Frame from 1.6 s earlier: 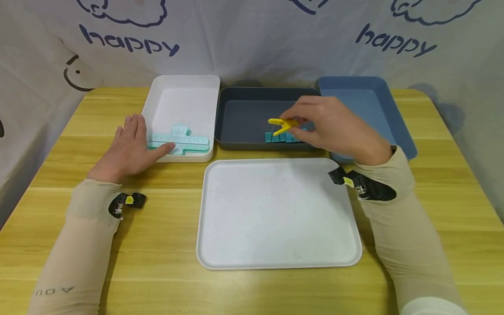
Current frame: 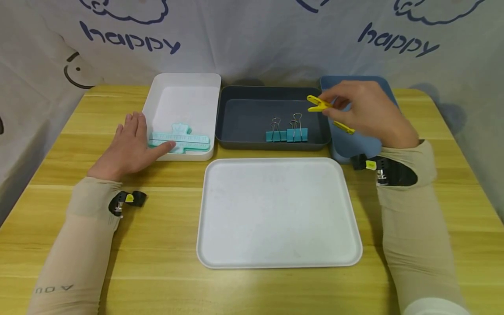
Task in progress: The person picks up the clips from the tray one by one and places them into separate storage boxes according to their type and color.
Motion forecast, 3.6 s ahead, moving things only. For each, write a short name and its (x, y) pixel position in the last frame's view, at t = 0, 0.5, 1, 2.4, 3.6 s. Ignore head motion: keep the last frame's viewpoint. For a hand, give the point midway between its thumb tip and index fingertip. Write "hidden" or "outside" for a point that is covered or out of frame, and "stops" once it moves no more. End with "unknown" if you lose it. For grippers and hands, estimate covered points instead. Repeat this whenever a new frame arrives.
yellow plastic clothespin: (320, 104) (332, 103) (343, 105) (361, 121) hidden
right hand: (317, 109) (329, 108) (339, 110) (360, 127) unknown

